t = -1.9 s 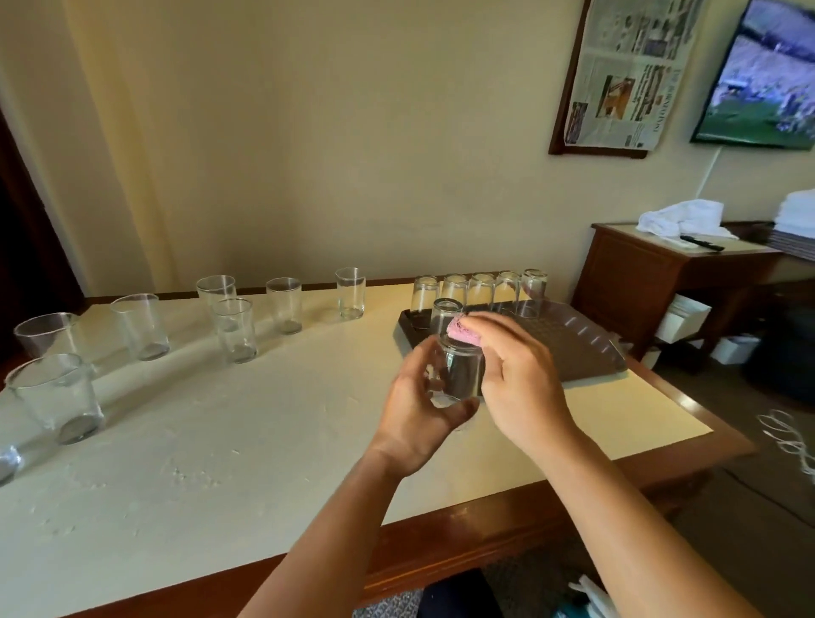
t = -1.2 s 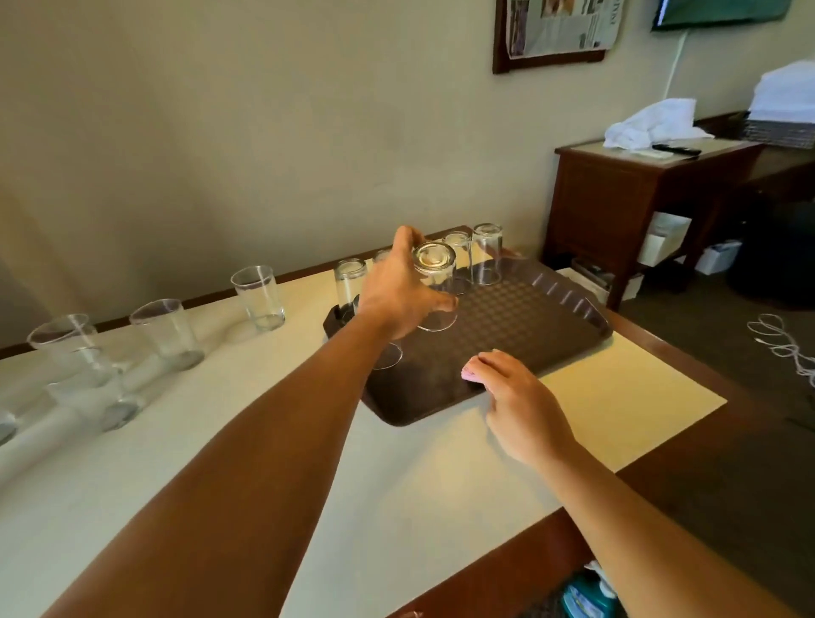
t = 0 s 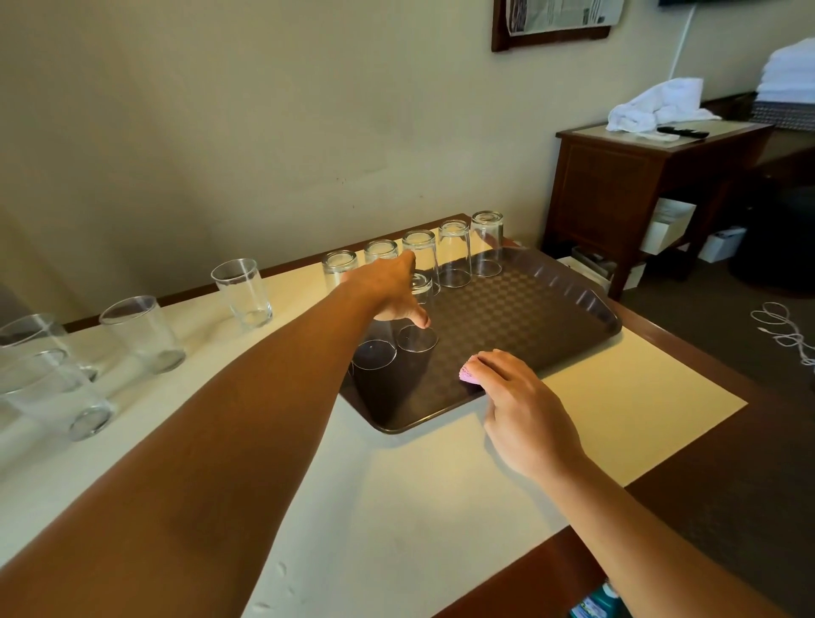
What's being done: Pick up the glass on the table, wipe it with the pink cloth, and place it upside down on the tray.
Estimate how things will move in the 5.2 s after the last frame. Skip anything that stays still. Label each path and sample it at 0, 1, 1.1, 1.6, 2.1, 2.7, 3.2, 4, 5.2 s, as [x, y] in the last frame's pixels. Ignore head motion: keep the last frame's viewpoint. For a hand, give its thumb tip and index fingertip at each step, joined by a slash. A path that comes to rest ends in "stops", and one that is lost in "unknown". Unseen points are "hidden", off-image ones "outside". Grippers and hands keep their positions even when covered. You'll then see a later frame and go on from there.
pink cloth: [469, 373] [432, 384] [379, 403] outside outside outside [22, 517] [132, 502] [117, 334]
clear drinking glass: outside outside outside outside outside outside [76, 523] [186, 476] [194, 373]
left hand: [431, 324]/[413, 268] [342, 387]/[323, 324] [285, 432]/[267, 375] outside outside outside outside/[18, 590] [95, 489]/[171, 453] [68, 413]/[95, 337]
right hand: [494, 413]/[470, 385] [463, 408]/[427, 378] [417, 424]/[373, 393] outside outside outside [48, 544]/[24, 476] [166, 521]/[152, 452] [137, 376]/[117, 304]

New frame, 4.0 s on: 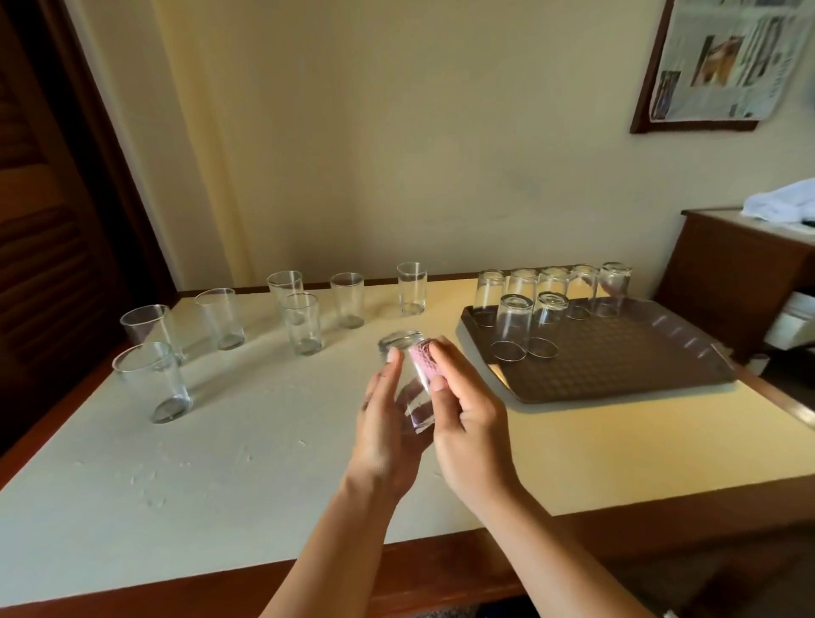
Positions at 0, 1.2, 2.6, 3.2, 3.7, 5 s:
pink cloth: [423, 363] [450, 271] [443, 294] [452, 268] [433, 310] [454, 282]
clear drinking glass: [407, 378] [438, 315] [425, 288] [425, 292] [414, 301] [443, 321]
left hand: [404, 352]/[427, 351] [424, 302]/[418, 275] [426, 281]/[418, 256] [435, 293]/[409, 255] [396, 294]/[399, 266] [448, 322]/[421, 280]
right hand: [441, 376]/[434, 341] [454, 294]/[454, 256] [444, 324]/[447, 279] [456, 296]/[461, 250] [438, 341]/[437, 301] [466, 305]/[466, 266]

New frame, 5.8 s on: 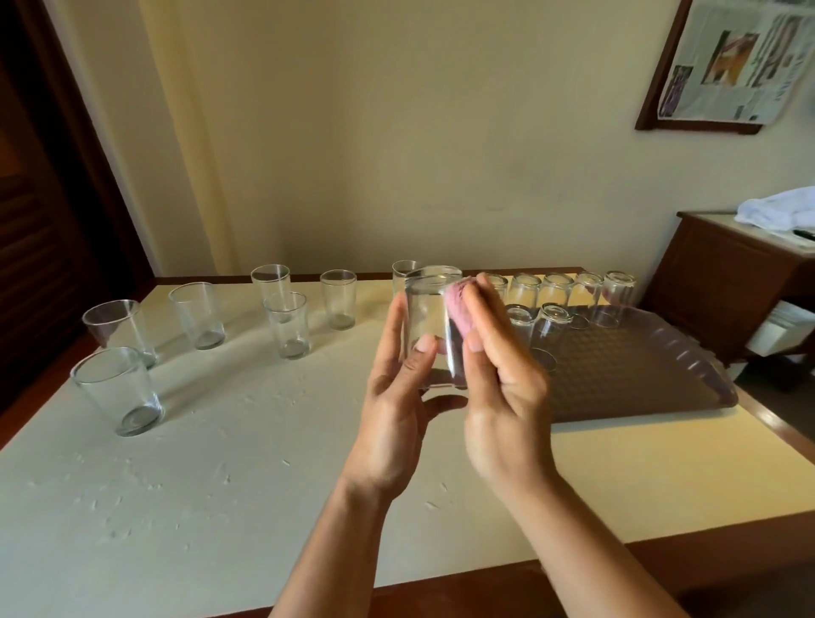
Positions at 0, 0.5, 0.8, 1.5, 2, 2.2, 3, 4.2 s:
pink cloth: [457, 307] [439, 341] [461, 298] [480, 298] [452, 309] [462, 317] [469, 310] [482, 297]
clear drinking glass: [434, 327] [419, 317] [436, 319] [451, 329] [427, 313] [446, 333] [447, 337] [465, 336]
left hand: [442, 346]/[414, 287] [430, 326]/[431, 308] [413, 329]/[442, 297] [445, 342]/[423, 286] [440, 339]/[410, 276] [439, 351]/[430, 293] [444, 348]/[429, 291] [469, 348]/[449, 294]
right hand: [465, 339]/[465, 294] [449, 374]/[445, 326] [471, 329]/[473, 276] [490, 326]/[496, 278] [465, 343]/[459, 295] [471, 348]/[471, 302] [478, 338]/[477, 292] [491, 330]/[490, 281]

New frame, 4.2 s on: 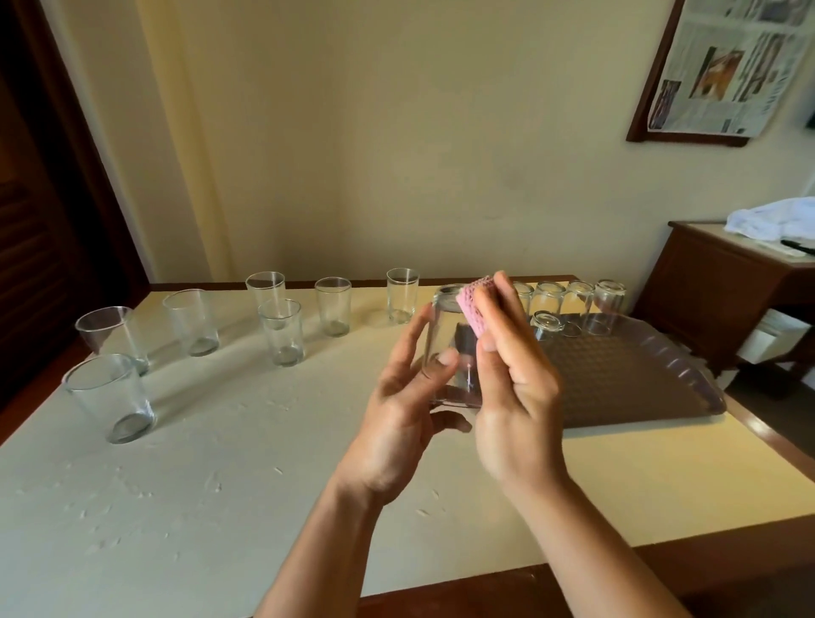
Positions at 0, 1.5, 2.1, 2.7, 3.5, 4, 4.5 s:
pink cloth: [472, 307] [478, 302] [456, 321] [472, 293] [456, 286] [463, 308] [487, 276]
clear drinking glass: [456, 345] [456, 334] [438, 315] [443, 313] [435, 303] [443, 310] [458, 312]
left hand: [460, 356]/[441, 303] [454, 351]/[436, 295] [435, 318]/[418, 276] [450, 329]/[428, 285] [441, 313]/[431, 279] [431, 309]/[424, 266] [446, 318]/[447, 286]
right hand: [482, 339]/[481, 291] [488, 328]/[499, 284] [470, 353]/[477, 303] [483, 320]/[491, 269] [467, 318]/[468, 270] [473, 336]/[475, 290] [492, 307]/[506, 257]

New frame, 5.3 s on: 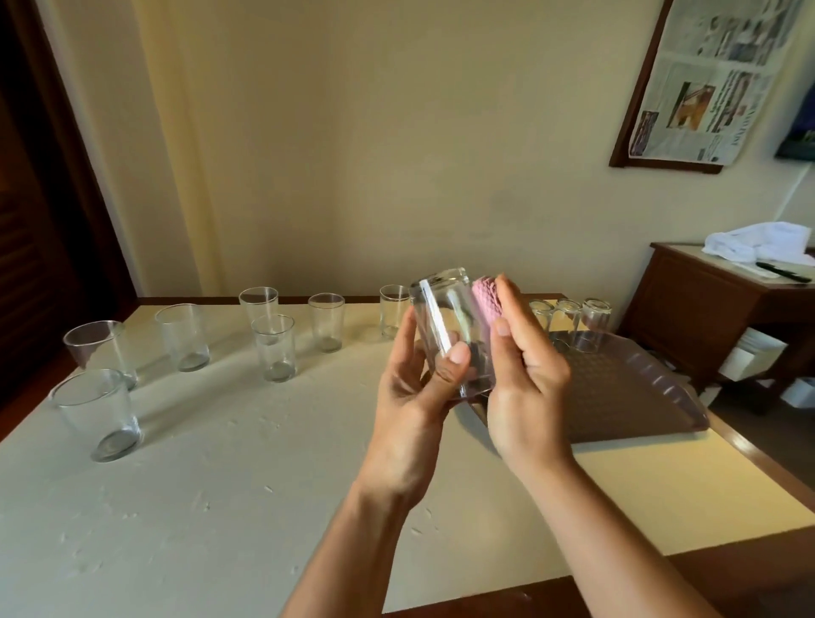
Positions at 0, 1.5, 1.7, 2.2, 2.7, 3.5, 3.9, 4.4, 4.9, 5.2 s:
pink cloth: [486, 301] [446, 352] [434, 370] [453, 371] [453, 380] [577, 387] [621, 405] [595, 423] stops
clear drinking glass: [453, 334] [439, 390] [433, 403] [453, 422] [452, 412] [515, 397] [595, 341] [582, 356] [569, 363] [566, 362]
left hand: [469, 352]/[448, 303] [465, 412]/[439, 350] [464, 412]/[438, 356] [481, 434]/[452, 376] [484, 423]/[454, 368] [542, 419]/[510, 356] [620, 358]/[590, 306] [606, 375]/[592, 325] [590, 377]/[575, 328] [583, 376]/[573, 329]
right hand: [498, 324]/[504, 280] [470, 353]/[439, 329] [463, 375]/[428, 349] [480, 373]/[451, 348] [484, 381]/[451, 361] [602, 384]/[577, 365] [639, 420]/[626, 396] [615, 456]/[597, 429] [606, 456]/[597, 430] [605, 456]/[596, 430]

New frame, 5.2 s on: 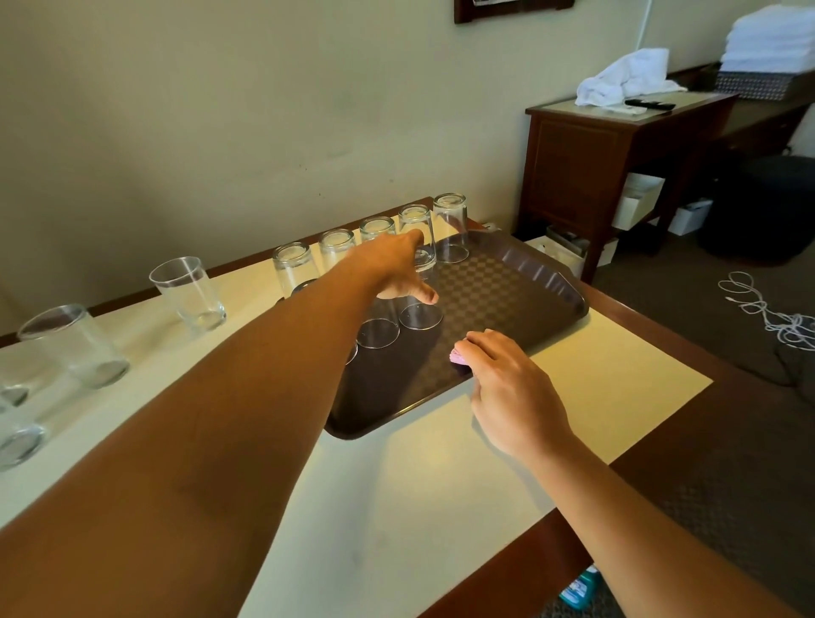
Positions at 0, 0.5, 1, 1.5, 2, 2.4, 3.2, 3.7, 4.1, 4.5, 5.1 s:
pink cloth: [458, 357] [458, 357] [356, 391] outside outside outside outside outside [1, 551] outside outside
clear drinking glass: outside outside outside outside outside outside outside [2, 557] [33, 503] outside outside
left hand: [439, 301]/[419, 243] [443, 295]/[417, 241] [251, 393]/[230, 328] outside outside outside outside outside/[33, 479] outside/[53, 465] outside outside
right hand: [480, 392]/[462, 365] [475, 396]/[462, 366] [387, 397]/[350, 374] outside outside outside [10, 528]/outside [41, 579]/[21, 494] [19, 598]/[22, 498] [0, 611]/outside outside

